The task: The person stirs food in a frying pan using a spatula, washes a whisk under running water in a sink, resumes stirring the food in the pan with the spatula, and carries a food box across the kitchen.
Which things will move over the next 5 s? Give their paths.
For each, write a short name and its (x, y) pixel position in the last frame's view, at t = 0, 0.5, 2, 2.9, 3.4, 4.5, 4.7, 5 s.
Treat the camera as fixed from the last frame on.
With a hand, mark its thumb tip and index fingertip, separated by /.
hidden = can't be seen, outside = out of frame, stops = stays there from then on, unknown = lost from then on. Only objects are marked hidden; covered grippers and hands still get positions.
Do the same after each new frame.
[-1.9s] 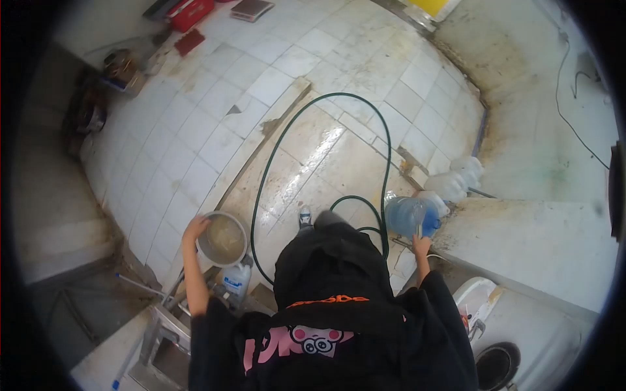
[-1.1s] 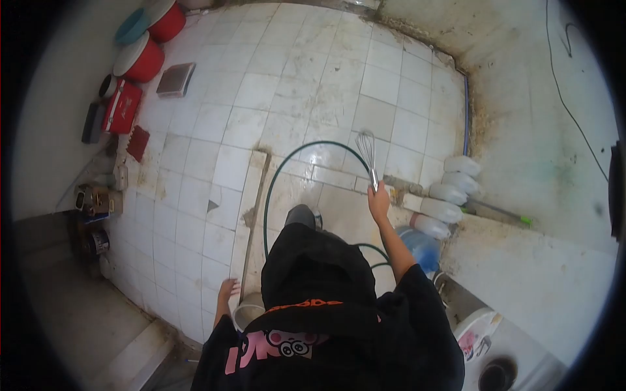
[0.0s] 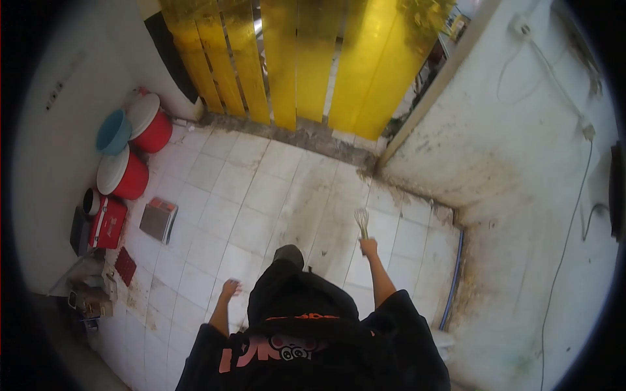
metal wire whisk: (363, 225) (332, 80) (412, 33) (456, 66) (466, 71) hidden hidden hidden
left hand: (238, 282)/(239, 282) (310, 71)/(311, 72) (348, 8)/(349, 6) (368, 38)/(366, 40) (417, 37)/(418, 40) (397, 27)/(396, 29) (413, 22)/(412, 24) (424, 16)/(424, 19)
right hand: (358, 238)/(361, 246) (332, 90)/(332, 95) (406, 32)/(403, 32) (447, 63)/(446, 66) (463, 68)/(463, 72) (440, 12)/(440, 13) (451, 11)/(454, 11) (457, 12)/(461, 12)

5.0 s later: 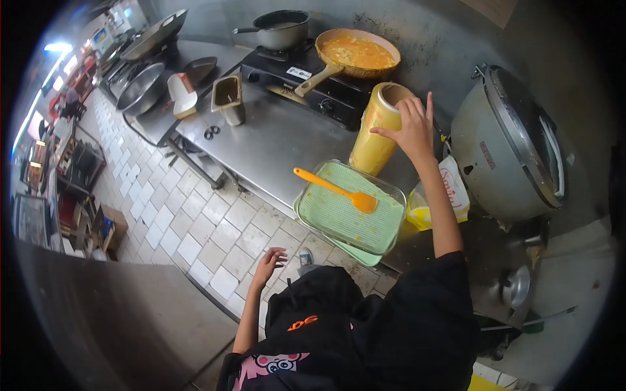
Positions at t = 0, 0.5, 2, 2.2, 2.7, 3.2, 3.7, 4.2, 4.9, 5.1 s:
yellow roll of plastic wrap: (379, 130) (380, 122) (513, 248) (517, 243) (509, 251) (514, 214) stops
orange spatula: (335, 190) (335, 190) (335, 190) (335, 190) (335, 190) (335, 190) (342, 162) (382, 209) (389, 61) (370, 56)
left hand: (278, 251)/(284, 249) (230, 279)/(234, 280) (349, 219)/(354, 229) (318, 236)/(324, 240) (213, 271)/(216, 274) (234, 223)/(236, 228) (261, 169)/(263, 170) (329, 116)/(335, 123) (326, 111)/(334, 119) (316, 85)/(330, 96)
right hand: (380, 121)/(401, 104) (391, 73)/(392, 83) (558, 236)/(553, 245) (559, 225)/(555, 234) (545, 237)/(546, 244) (315, 154)/(318, 143) (318, 141)/(322, 133) (371, 203)/(380, 205) (374, 29)/(375, 29) (370, 21)/(368, 24)

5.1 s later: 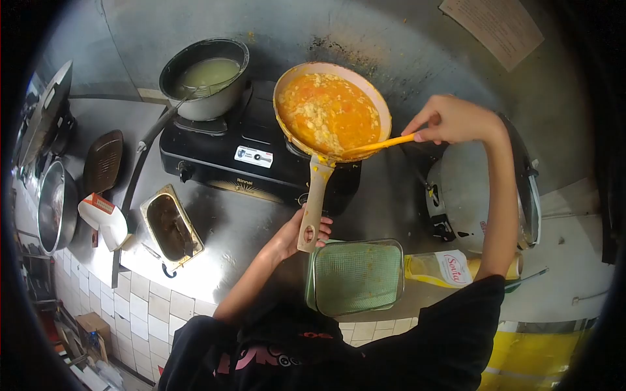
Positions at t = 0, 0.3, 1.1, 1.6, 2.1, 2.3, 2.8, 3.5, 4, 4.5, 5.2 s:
orange spatula: (377, 147) (361, 155) (354, 84) (381, 147) (364, 125) (349, 110) (361, 81) (330, 143) (331, 93) (371, 103) (347, 115)
right hand: (421, 140)/(409, 134) (384, 154)/(376, 148) (373, 88)/(372, 88) (410, 128)/(402, 123) (378, 125)/(377, 118) (360, 113)/(361, 106) (385, 77)/(383, 81) (346, 145)/(352, 147) (349, 96)/(352, 98) (400, 93)/(396, 92) (361, 119)/(361, 113)

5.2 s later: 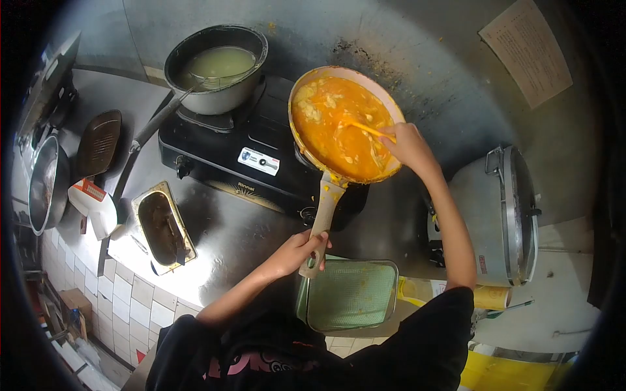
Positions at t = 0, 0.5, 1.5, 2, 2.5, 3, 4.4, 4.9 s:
orange spatula: (364, 128) (412, 134) (377, 111) (389, 146) (351, 132) (367, 104) (361, 142) (366, 142)
right hand: (382, 140)/(383, 132) (448, 122)/(442, 119) (400, 117)/(400, 109) (434, 139)/(437, 141) (386, 138)/(390, 137) (393, 120)/(398, 120) (382, 157)/(383, 145) (398, 170)/(401, 157)

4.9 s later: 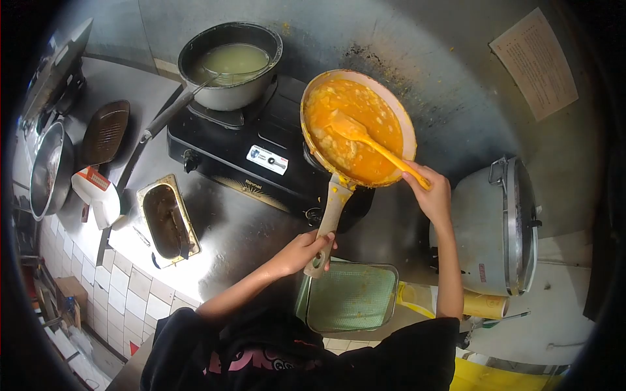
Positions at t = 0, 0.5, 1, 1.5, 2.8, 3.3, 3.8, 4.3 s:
orange spatula: (377, 147) (371, 159) (384, 173) (379, 162) (368, 124) (415, 150) (393, 170) (371, 116)
right hand: (406, 175)/(410, 163) (397, 181)/(400, 167) (403, 190)/(407, 176) (398, 178)/(401, 168) (392, 143)/(396, 135) (462, 152)/(456, 150) (414, 172)/(412, 165) (407, 126)/(407, 123)

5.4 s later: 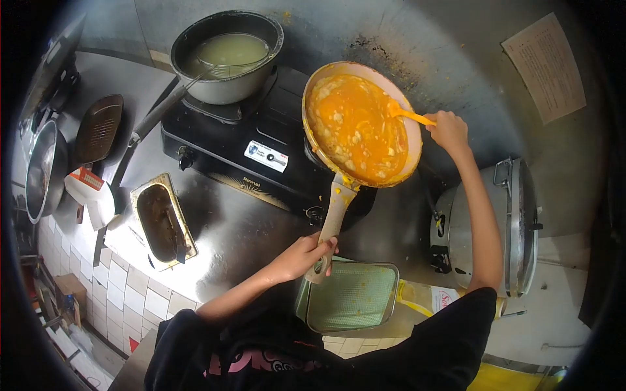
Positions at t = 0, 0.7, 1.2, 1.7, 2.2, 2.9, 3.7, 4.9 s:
orange spatula: (410, 115) (366, 92) (373, 147) (354, 141) (365, 110) (419, 181) (403, 179) (414, 135)
beige frying pan with orange food: (361, 124) (359, 122) (362, 125) (366, 125) (374, 126) (377, 133) (372, 142) (364, 134)
right hand: (432, 126)/(428, 120) (398, 96)/(390, 87) (417, 145)/(406, 139) (401, 157)/(393, 146) (390, 130)/(390, 122) (447, 209)/(450, 199) (443, 183)/(437, 175) (448, 165)/(449, 166)

